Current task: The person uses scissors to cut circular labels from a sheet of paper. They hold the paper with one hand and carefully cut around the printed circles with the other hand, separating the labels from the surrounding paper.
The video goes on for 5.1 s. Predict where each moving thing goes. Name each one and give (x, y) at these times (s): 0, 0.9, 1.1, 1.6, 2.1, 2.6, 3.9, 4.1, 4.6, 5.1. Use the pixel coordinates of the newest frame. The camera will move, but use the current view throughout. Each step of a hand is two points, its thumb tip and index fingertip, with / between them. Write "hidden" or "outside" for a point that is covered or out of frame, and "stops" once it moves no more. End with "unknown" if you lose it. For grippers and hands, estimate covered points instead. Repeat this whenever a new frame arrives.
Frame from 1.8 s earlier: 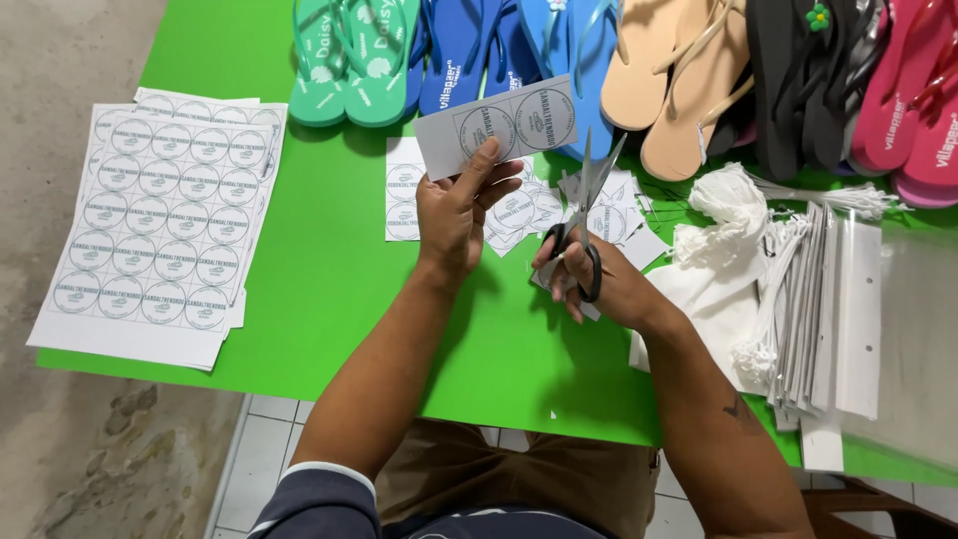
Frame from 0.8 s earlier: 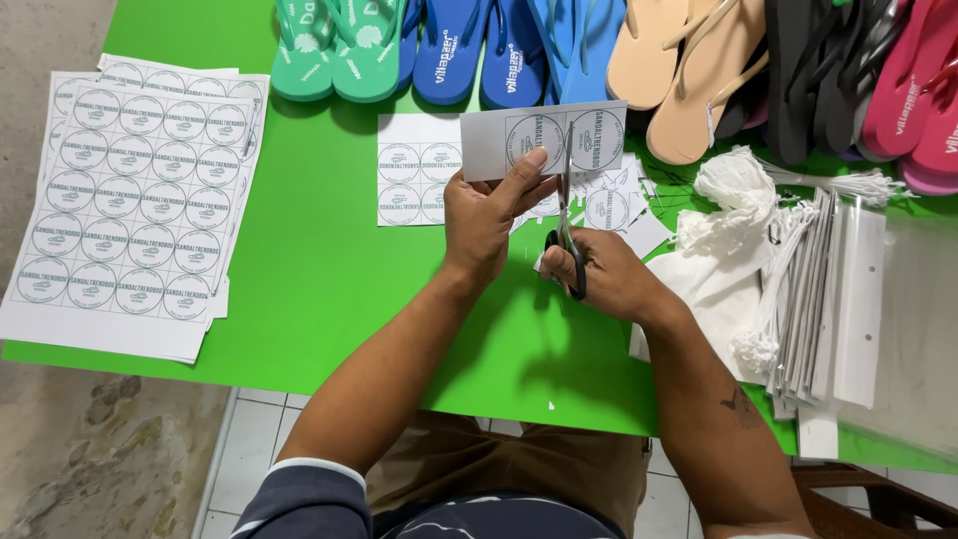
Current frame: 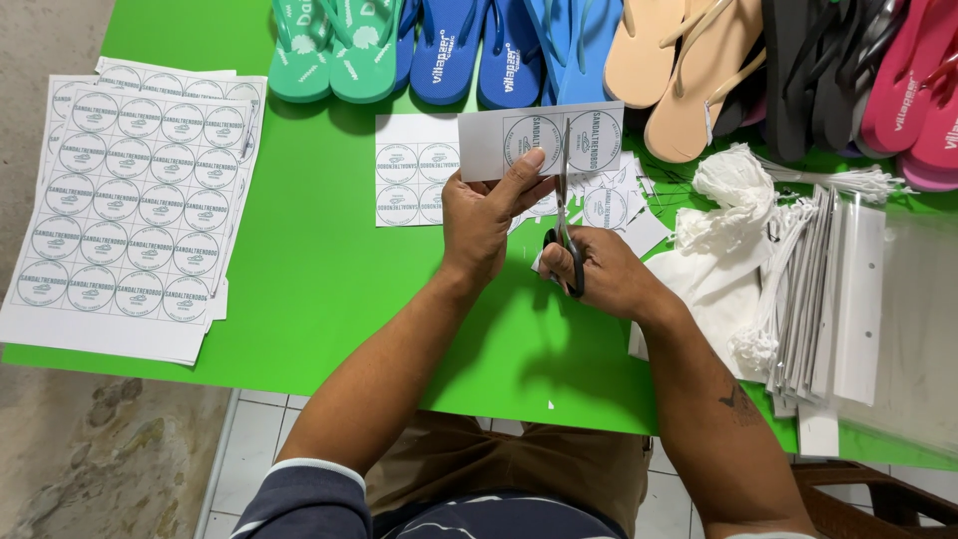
black-handled scissors: (561, 213) (558, 210) (558, 209) (556, 209) (551, 215) (554, 211) (680, 171) (676, 174) (652, 150) (657, 160)
paper label strip with blank end: (534, 142) (527, 139) (525, 138) (523, 138) (514, 144) (521, 148) (471, 146) (517, 173) (412, 155) (389, 166)
square paper label with round logo: hidden hidden hidden hidden hidden hidden (537, 141) (583, 190) (599, 178) (601, 169)
left hand: (539, 156)/(530, 140) (534, 153)/(526, 140) (533, 152)/(525, 141) (533, 150)/(526, 141) (530, 149)/(516, 142) (538, 154)/(526, 144) (520, 145)/(495, 128) (556, 191)/(544, 168) (437, 194)/(404, 174) (579, 189)/(550, 160)
right hand: (540, 242)/(549, 278) (533, 241)/(550, 279) (535, 240)/(549, 277) (532, 240)/(548, 277) (525, 246)/(543, 281) (531, 246)/(547, 277) (590, 198)/(606, 180) (589, 193)/(626, 172) (603, 179)/(637, 175) (599, 181)/(633, 176)

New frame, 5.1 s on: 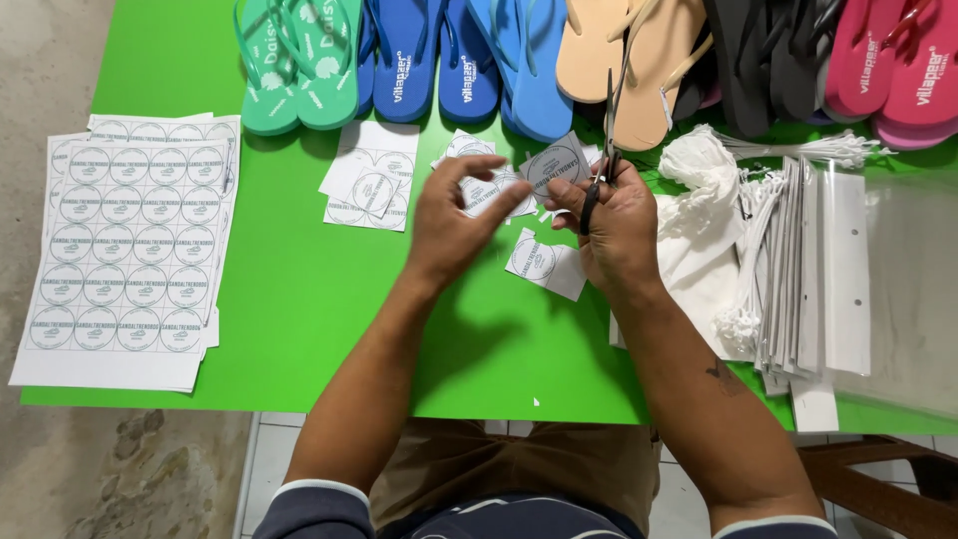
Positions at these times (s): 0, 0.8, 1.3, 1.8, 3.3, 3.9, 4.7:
black-handled scissors: (608, 153) (607, 153) (536, 206) (517, 222) (513, 220) (511, 217) (504, 223)
square paper label with round logo: (555, 168) (521, 177) (469, 151) (473, 160) (465, 158) (462, 158) (456, 168)
left hand: (529, 189)/(502, 165) (528, 190)/(522, 198) (468, 164)/(466, 173) (478, 165)/(471, 178) (473, 163)/(466, 176) (472, 161)/(464, 173) (465, 154)/(465, 164)
right hand: (553, 179)/(589, 171) (555, 183)/(592, 172) (516, 230)/(509, 252) (500, 252)/(512, 283) (494, 253)/(514, 291) (493, 253)/(515, 291) (484, 258)/(510, 295)

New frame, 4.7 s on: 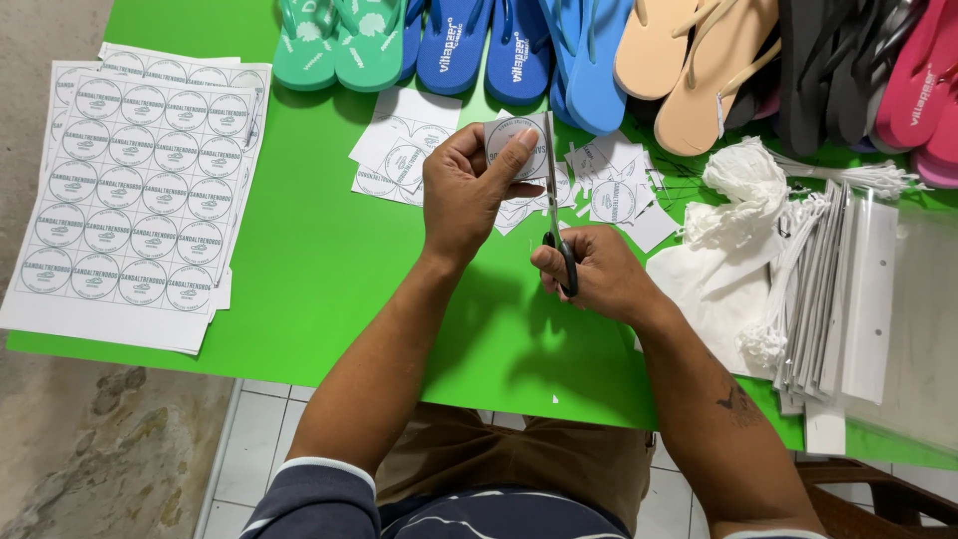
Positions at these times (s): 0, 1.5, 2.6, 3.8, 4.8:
black-handled scissors: (554, 211) (693, 177) (568, 213) (563, 210) (560, 208)
square paper label with round logo: (516, 148) (569, 189) (533, 138) (531, 137) (526, 133)
left hand: (531, 134)/(524, 145) (560, 186)/(555, 179) (536, 143)/(526, 159) (537, 140)/(524, 156) (533, 138)/(520, 152)
right hand: (530, 245)/(549, 286) (593, 185)/(638, 172) (549, 244)/(543, 278) (542, 238)/(547, 282) (537, 243)/(547, 285)

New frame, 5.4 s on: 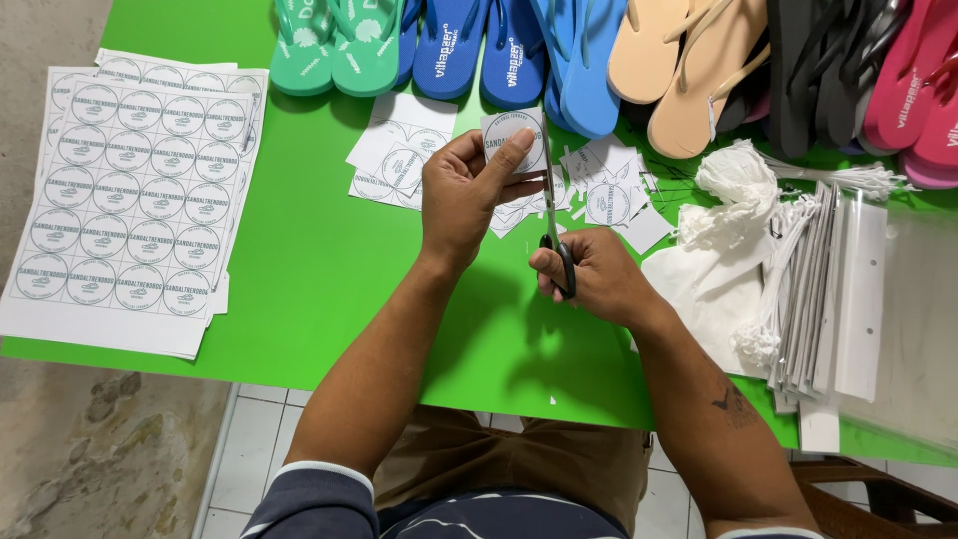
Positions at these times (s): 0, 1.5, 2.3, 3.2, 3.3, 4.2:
black-handled scissors: (551, 213) (698, 193) (733, 191) (740, 198) (748, 204) (710, 240)
square paper label with round logo: (512, 142) (558, 174) (522, 148) (504, 182) stops
left hand: (529, 134)/(522, 149) (567, 170)/(564, 170) (520, 140)/(505, 145) (384, 115)/(352, 129) (390, 124)/(355, 131) (421, 176)/(374, 151)
right hand: (530, 249)/(545, 288) (590, 189)/(622, 178) (643, 163)/(669, 166) (650, 165)/(686, 171) (659, 171)/(694, 174) (656, 204)/(698, 213)

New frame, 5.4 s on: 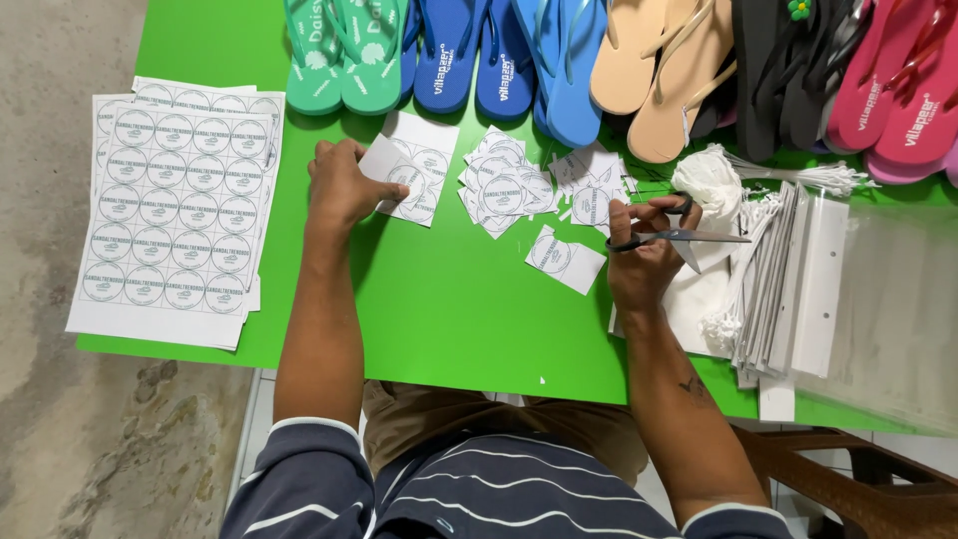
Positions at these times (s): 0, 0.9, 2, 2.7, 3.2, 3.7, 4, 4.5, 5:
black-handled scissors: (671, 235) (673, 187) (660, 198) (548, 238) (554, 231) (552, 229) stops
paper label strip with blank end: (394, 172) (563, 188) (569, 175) (499, 138) (535, 165) (535, 165) (535, 165) stops
left hand: (404, 197)/(365, 163) (567, 196)/(553, 192) (557, 187)/(546, 194) (490, 145)/(485, 154) (526, 169)/(521, 180) stops
right hand: (614, 198)/(653, 202) (601, 181)/(633, 175) (582, 195)/(613, 184) (538, 265)/(537, 290) (536, 254)/(545, 282) (535, 252)/(550, 281) (534, 253)/(549, 282) stops

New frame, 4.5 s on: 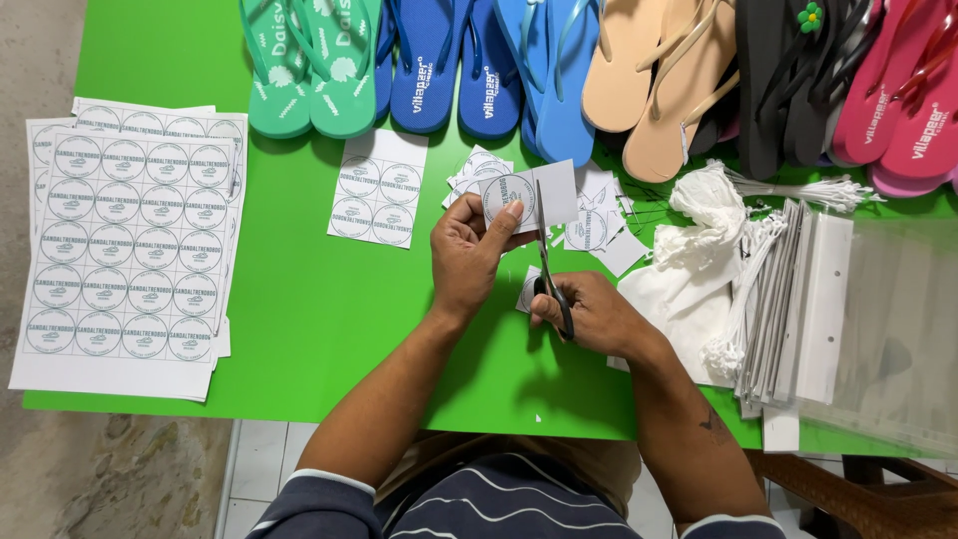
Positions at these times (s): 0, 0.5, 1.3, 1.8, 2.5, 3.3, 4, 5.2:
black-handled scissors: (545, 264) (542, 260) (542, 257) (535, 264) (534, 260) (537, 259) (667, 225) (548, 267)
paper label strip with blank end: (524, 199) (519, 197) (516, 195) (503, 205) (507, 207) (509, 211) (531, 236) (504, 204)
left hand: (518, 202)/(509, 215) (512, 201)/(504, 213) (511, 198)/(503, 211) (504, 191)/(498, 203) (505, 199)/(500, 206) (516, 203)/(508, 211) (551, 226)/(546, 228) (524, 199)/(518, 201)
right hand: (526, 292)/(539, 321) (524, 295)/(538, 324) (519, 293)/(538, 323) (514, 302)/(536, 327) (514, 300)/(536, 326) (512, 298)/(537, 324) (605, 222)/(591, 240) (522, 293)/(526, 312)

